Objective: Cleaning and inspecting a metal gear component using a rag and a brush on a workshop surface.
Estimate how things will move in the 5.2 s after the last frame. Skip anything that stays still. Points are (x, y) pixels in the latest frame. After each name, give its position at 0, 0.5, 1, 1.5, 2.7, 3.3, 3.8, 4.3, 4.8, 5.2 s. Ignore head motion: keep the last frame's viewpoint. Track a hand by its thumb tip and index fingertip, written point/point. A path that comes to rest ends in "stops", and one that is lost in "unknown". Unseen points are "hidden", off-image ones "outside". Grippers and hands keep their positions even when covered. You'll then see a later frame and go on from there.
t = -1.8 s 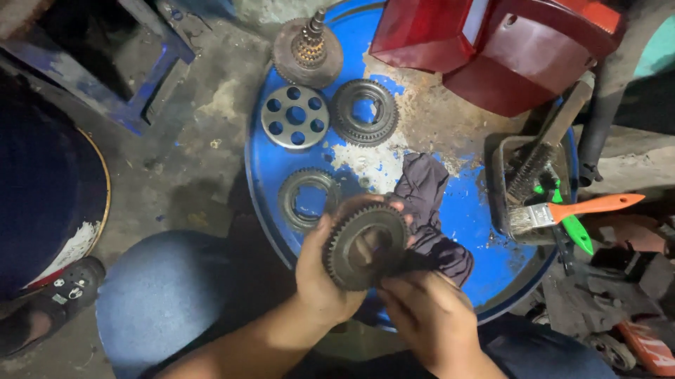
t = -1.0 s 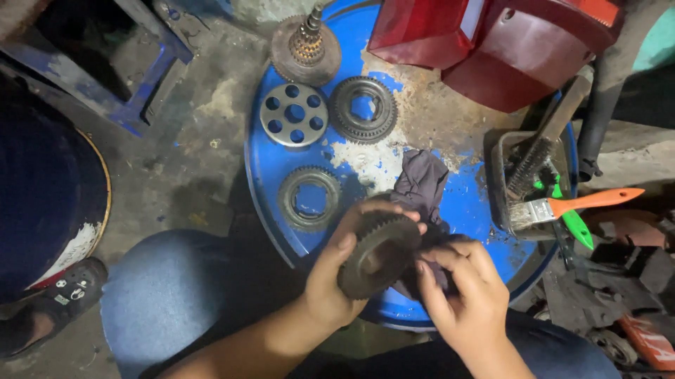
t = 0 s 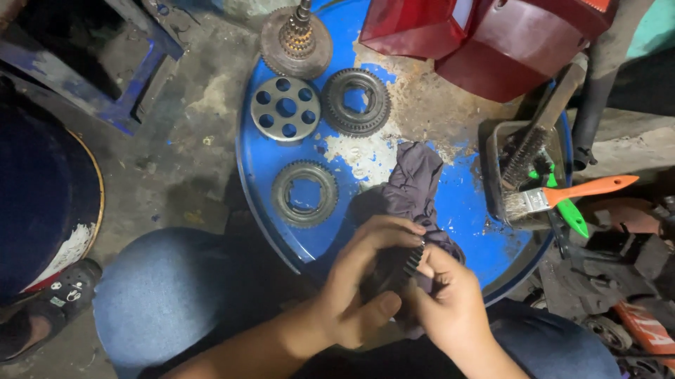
dark metal ring gear: (397, 271) (394, 268) (394, 258) (392, 257) (373, 247) stops
left hand: (394, 300)/(416, 243) (390, 290)/(413, 240) (384, 271)/(409, 229) (381, 256)/(408, 222) (350, 233)/(388, 206) (364, 241)/(397, 213) (362, 237)/(394, 212) (355, 230)/(388, 207) (357, 229)/(390, 207) (358, 228)/(395, 208)
right hand: (401, 273)/(406, 280) (404, 286)/(423, 293) (399, 278)/(411, 278) (397, 278)/(403, 268) (411, 272)/(413, 269) (400, 271)/(391, 258) (387, 278)/(381, 268) (398, 271)/(389, 260) (403, 257)/(401, 251) (416, 259)/(408, 252)

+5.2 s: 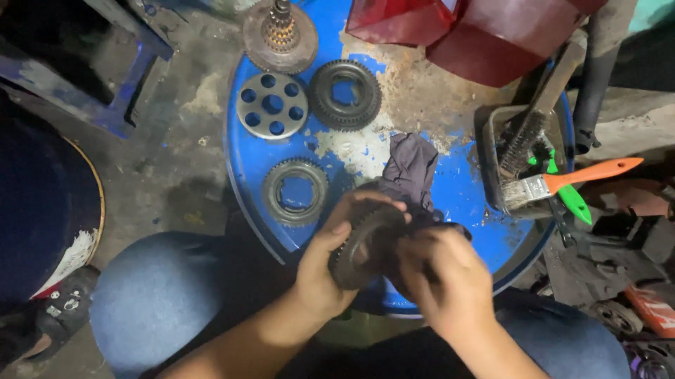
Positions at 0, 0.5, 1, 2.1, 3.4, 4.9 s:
left hand: (347, 227)/(386, 204) (342, 227)/(382, 202) (349, 231)/(378, 200) (343, 221)/(376, 200) (371, 243)/(393, 214) (353, 265)/(385, 218)
right hand: (412, 255)/(404, 248) (426, 250)/(426, 245) (388, 273)/(396, 244) (378, 276)/(380, 254) (386, 269)/(388, 264) (373, 285)/(386, 293)

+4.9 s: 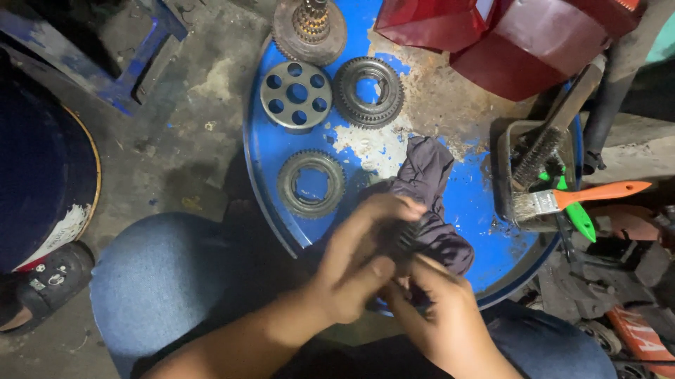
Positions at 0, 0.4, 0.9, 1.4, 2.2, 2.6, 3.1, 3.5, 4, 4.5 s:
dark metal ring gear: (395, 247) (397, 244) (404, 265) (391, 248) (404, 246) (391, 248) (389, 248) (397, 251) (403, 252) (404, 257)
left hand: (385, 259)/(414, 216) (380, 253)/(413, 216) (410, 281)/(433, 237) (378, 236)/(412, 210) (392, 249)/(417, 220) (382, 236)/(410, 210) (365, 225)/(406, 206) (369, 231)/(415, 215) (388, 239)/(424, 224) (384, 241)/(426, 232)
right hand: (385, 283)/(398, 292) (403, 272)/(403, 276) (404, 285)/(405, 260) (443, 248)/(442, 247) (408, 264)/(411, 268) (411, 262)/(417, 261) (414, 258)/(419, 260) (394, 278)/(395, 271) (385, 285)/(385, 277) (385, 287)/(387, 282)

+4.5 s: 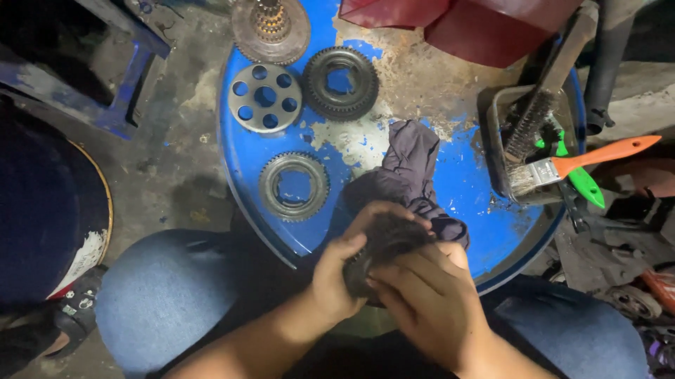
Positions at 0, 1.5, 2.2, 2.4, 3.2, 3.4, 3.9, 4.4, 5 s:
dark metal ring gear: (384, 253) (376, 249) (387, 256) (387, 262) (383, 251) (366, 234) (382, 256) (389, 266) (376, 247)
left hand: (359, 239)/(406, 223) (351, 233)/(397, 211) (368, 239)/(410, 222) (382, 246)/(415, 227) (364, 229)/(401, 217) (335, 204)/(380, 190) (363, 228)/(407, 219) (387, 246)/(417, 232) (348, 222)/(394, 207)
right hand: (373, 283)/(375, 278) (379, 281)/(376, 271) (385, 280)/(380, 276) (410, 255)/(418, 255) (364, 299)/(360, 289) (375, 284)/(363, 279) (430, 239)/(434, 240) (406, 261)/(412, 257) (375, 279)/(367, 273)

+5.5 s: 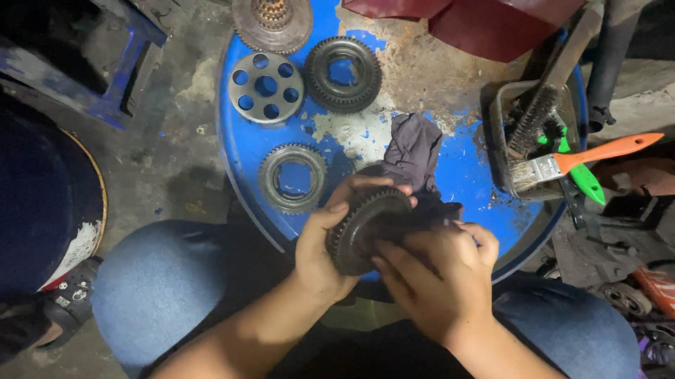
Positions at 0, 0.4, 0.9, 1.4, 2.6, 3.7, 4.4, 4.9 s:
dark metal ring gear: (369, 231) (362, 230) (362, 231) (362, 229) (392, 257) (382, 242) (378, 239) (393, 252)
purple-gray rag: (418, 183) (418, 189) (416, 190) (418, 191) (406, 188) (415, 182) (413, 183) (402, 187)
left hand: (343, 210)/(385, 186) (330, 211)/(374, 184) (332, 211)/(375, 185) (327, 203)/(373, 181) (388, 243)/(413, 220) (371, 226)/(396, 205) (355, 215)/(397, 197) (394, 235)/(416, 222)
right hand: (380, 259)/(379, 249) (362, 283)/(365, 275) (375, 272)/(379, 267) (370, 275)/(363, 269) (409, 247)/(416, 246) (365, 284)/(368, 277) (422, 230)/(424, 230) (419, 245)/(425, 246)

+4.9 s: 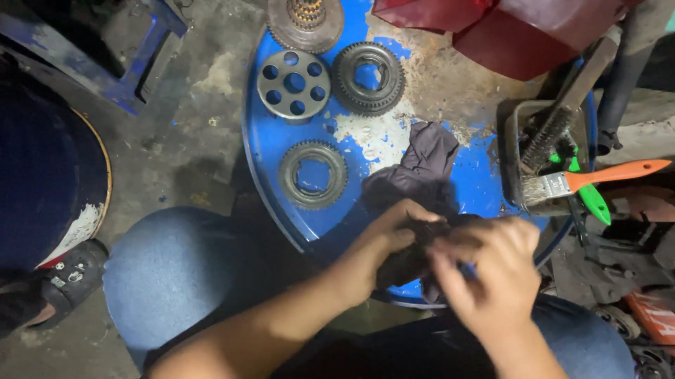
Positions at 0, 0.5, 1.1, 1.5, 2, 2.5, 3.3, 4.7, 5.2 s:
dark metal ring gear: (409, 254) (423, 253) (405, 246) (404, 241) (385, 226) (387, 227) (410, 259) (387, 230) (412, 256)
purple-gray rag: (422, 192) (424, 190) (427, 188) (430, 188) (438, 197) (437, 195) (422, 194) (435, 190) (421, 190)
left hand: (413, 237)/(433, 226) (421, 248)/(439, 243) (409, 219)/(425, 223) (406, 224)/(432, 208) (365, 206)/(406, 182) (369, 201)/(401, 183) (419, 243)/(442, 232) (368, 201)/(403, 188) (416, 242)/(433, 231)
right hand: (435, 249)/(441, 250) (413, 279)/(419, 276) (407, 254)/(415, 236) (429, 242)/(432, 224) (423, 258)/(421, 236) (385, 285)/(379, 268) (432, 258)/(432, 248) (392, 271)/(398, 265) (417, 267)/(423, 261)

